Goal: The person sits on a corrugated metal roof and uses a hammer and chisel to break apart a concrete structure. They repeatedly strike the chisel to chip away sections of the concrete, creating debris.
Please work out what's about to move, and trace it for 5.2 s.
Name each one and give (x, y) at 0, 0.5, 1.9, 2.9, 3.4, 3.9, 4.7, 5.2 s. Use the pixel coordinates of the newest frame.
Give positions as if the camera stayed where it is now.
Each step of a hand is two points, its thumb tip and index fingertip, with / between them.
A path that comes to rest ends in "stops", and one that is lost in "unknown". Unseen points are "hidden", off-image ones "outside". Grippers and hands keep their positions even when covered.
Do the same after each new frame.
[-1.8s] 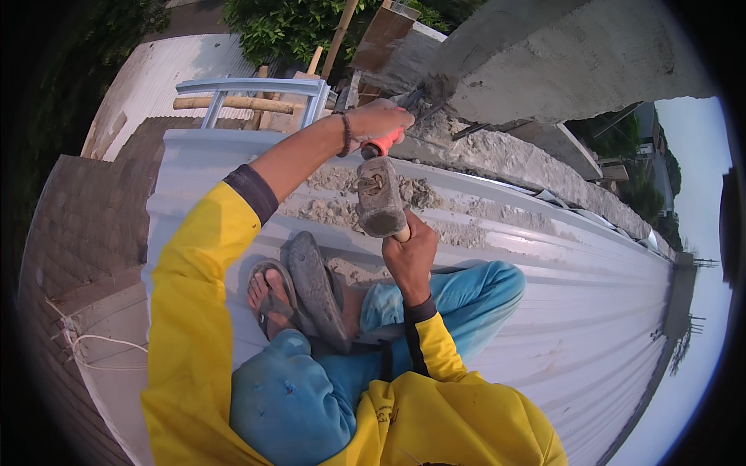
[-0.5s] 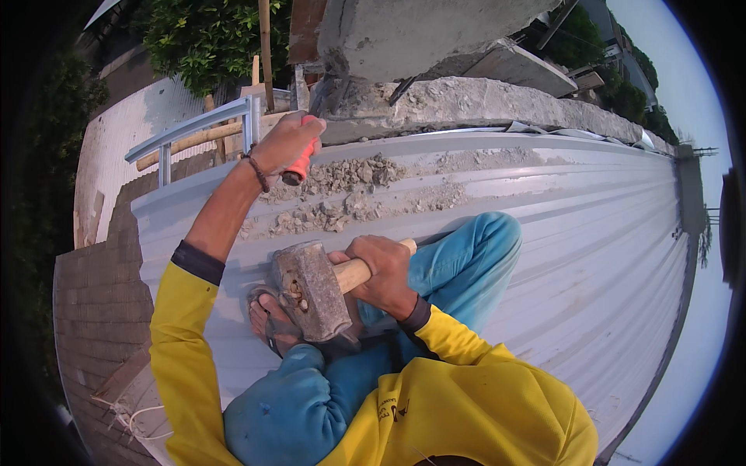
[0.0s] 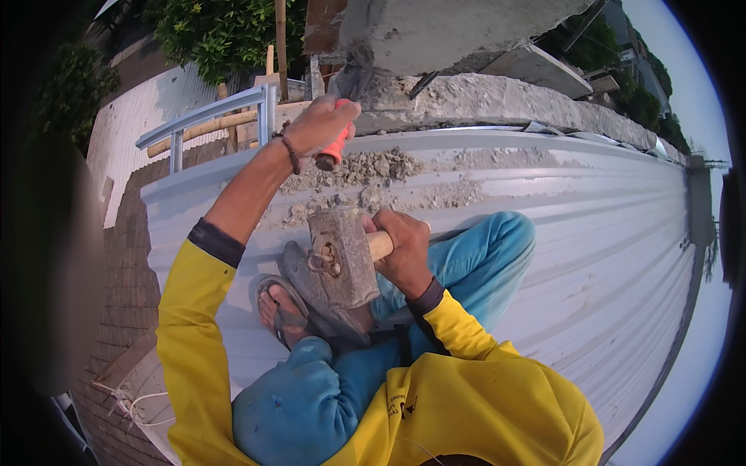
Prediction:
sledge hammer with wooden handle: (361, 250) (411, 271) (490, 279) (491, 288) (492, 290) (493, 287) (545, 222) (512, 232)
chisel with orange grip: (337, 133) (296, 143) (329, 198) (364, 171) (386, 115) (379, 113) (383, 132) (391, 119)
left hand: (359, 107)/(348, 117) (324, 114)/(315, 130) (411, 183)/(403, 190) (381, 150)/(369, 160) (393, 90)/(388, 98) (388, 87)/(383, 95) (390, 103)/(386, 108) (404, 91)/(395, 94)
right hand: (358, 229)/(375, 233) (437, 270)/(450, 271) (500, 274)/(505, 280) (511, 273)/(513, 290) (510, 272)/(514, 289) (509, 272)/(513, 286) (527, 206)/(521, 223) (498, 214)/(493, 231)

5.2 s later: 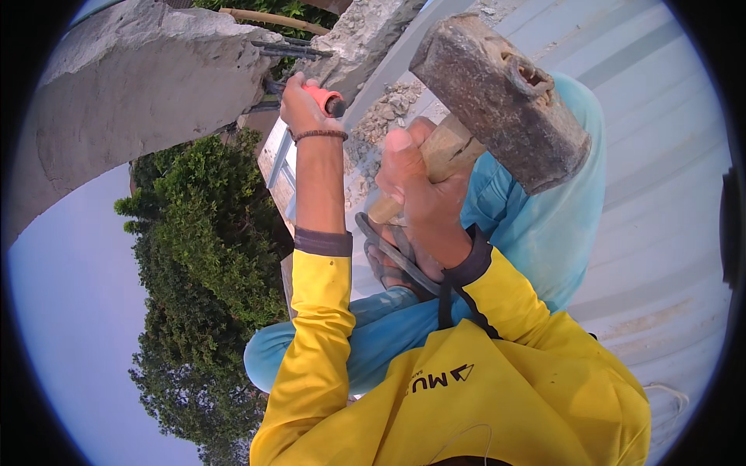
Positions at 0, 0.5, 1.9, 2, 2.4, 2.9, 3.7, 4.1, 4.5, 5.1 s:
sledge hammer with wooden handle: (469, 130) (395, 132) (397, 135) (397, 136) (412, 135) (423, 132) (501, 187) (515, 198) (398, 173) (374, 144)
chisel with orange grip: (318, 96) (309, 95) (313, 109) (317, 102) (334, 97) (358, 95) (365, 73) (360, 72) (365, 71) (357, 67)
left hand: (297, 74)/(303, 78) (293, 72)/(298, 76) (303, 87)/(305, 92) (304, 81)/(308, 85) (313, 77)/(316, 82) (335, 77)/(344, 82) (336, 74)/(349, 66) (333, 70)/(345, 66) stops
right hand: (387, 137)/(411, 155) (366, 157)/(373, 169) (368, 155)/(374, 162) (369, 156)/(374, 163) (376, 155)/(385, 156) (386, 151)/(400, 157) (457, 195)/(479, 206) (462, 197)/(482, 200) (371, 176)/(394, 185) (370, 158)/(388, 171)

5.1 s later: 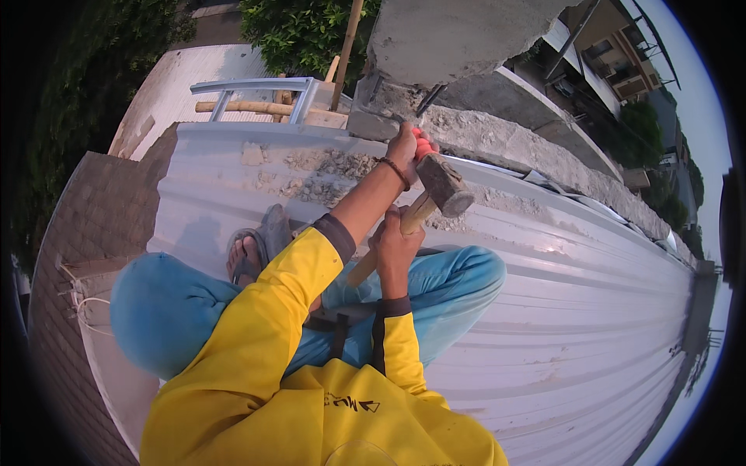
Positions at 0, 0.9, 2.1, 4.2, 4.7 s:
sledge hammer with wooden handle: (424, 206) (563, 331) (528, 291) (556, 339) (538, 291)
chisel with orange grip: (420, 142) (429, 134) (429, 127) (419, 133) (414, 129)
left hand: (411, 125)/(417, 133) (418, 114)/(422, 120) (417, 107)/(421, 113) (406, 111)/(414, 120) (404, 106)/(411, 116)
right hand: (411, 208)/(409, 225) (531, 258)/(511, 273) (476, 211)/(469, 233) (522, 263)/(503, 276) (496, 238)/(487, 254)

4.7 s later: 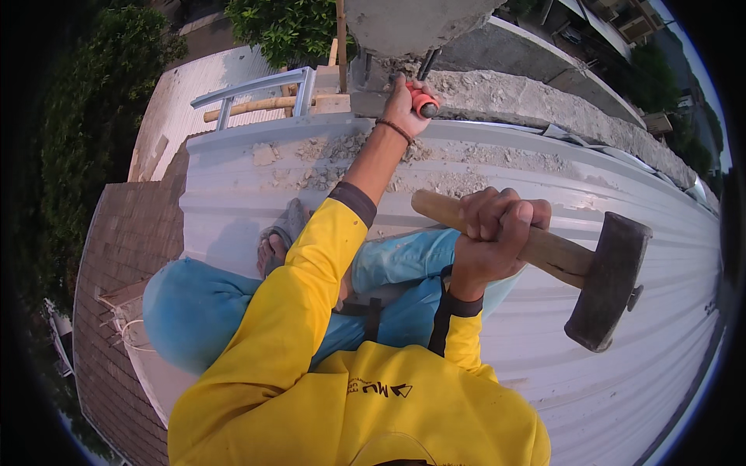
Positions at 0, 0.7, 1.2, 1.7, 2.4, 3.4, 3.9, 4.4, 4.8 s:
sledge hammer with wooden handle: (565, 261) (526, 257) (558, 292) (575, 287) (441, 156) (540, 243) (552, 261) (542, 236) (462, 165)
right hand: (514, 206)/(508, 224) (492, 189)/(481, 207) (528, 213)/(511, 221) (534, 208)/(518, 220) (413, 148)/(419, 161) (478, 164)/(480, 189) (494, 183)/(491, 205) (482, 181)/(482, 203) (426, 172)/(433, 184)

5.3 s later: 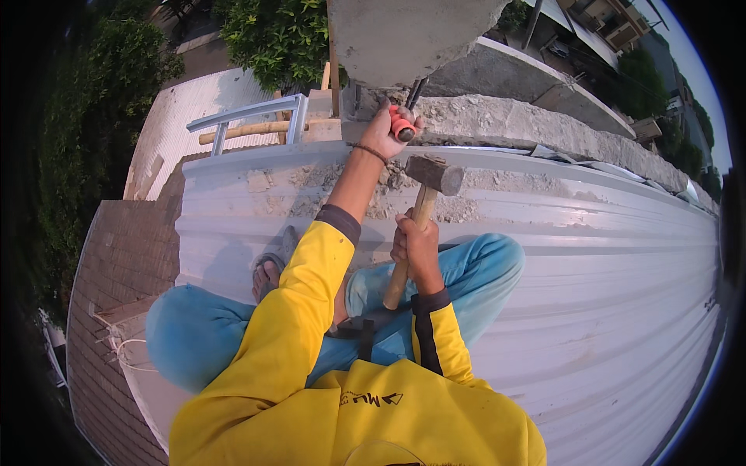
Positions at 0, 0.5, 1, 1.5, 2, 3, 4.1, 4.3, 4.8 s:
sledge hammer with wooden handle: (425, 202) (445, 228) (439, 229) (438, 232) (438, 232) (516, 271) (452, 206) (607, 378) (549, 271)
chisel with orange grip: (399, 123) (379, 130) (385, 145) (380, 138) (393, 136) (400, 141) (402, 131) stops
left hand: (383, 99)/(395, 109) (384, 107)/(385, 122) (395, 127)/(394, 142) (387, 114)/(388, 125) (398, 116)/(400, 129) (390, 118)/(395, 124) (392, 110)/(395, 116) stops
right hand: (398, 219)/(406, 226) (423, 234)/(427, 238) (421, 230)/(423, 238) (424, 229)/(427, 236) (430, 228)/(428, 232) (469, 268)/(492, 248) (416, 229)/(420, 235) (608, 327)/(577, 300) (485, 247)/(481, 257)

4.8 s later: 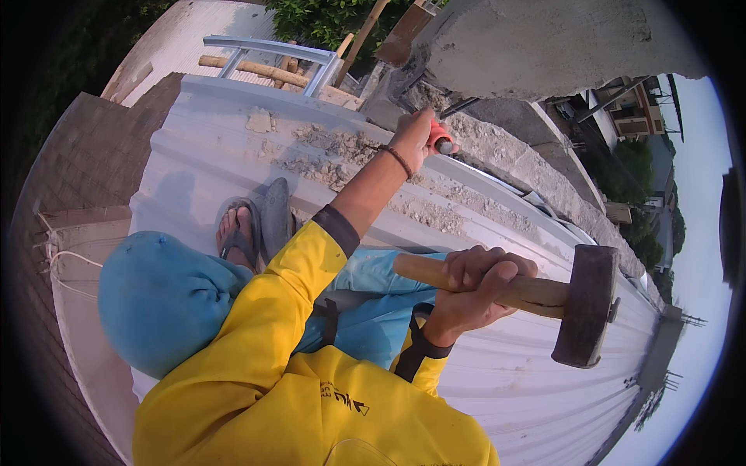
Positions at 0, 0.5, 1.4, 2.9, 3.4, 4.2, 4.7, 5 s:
sledge hammer with wooden handle: (548, 298) (497, 240) (486, 250) (482, 297) (445, 293) (461, 202) (435, 188) (464, 235)
chisel with orange grip: (435, 134) (432, 131) (429, 130) (430, 148) (422, 147) (416, 113) stops
left hand: (432, 110)/(433, 118) (435, 105)/(433, 110) (426, 108)/(428, 114) (439, 135)/(436, 141) (432, 127)/(428, 132) (417, 89)/(421, 99) stops
right hand: (506, 264)/(492, 271) (456, 232)/(452, 239) (472, 203)/(463, 215) (448, 263)/(445, 278) (417, 273)/(415, 288) (438, 193)/(433, 202) (412, 185)/(409, 196) (447, 193)/(442, 197)

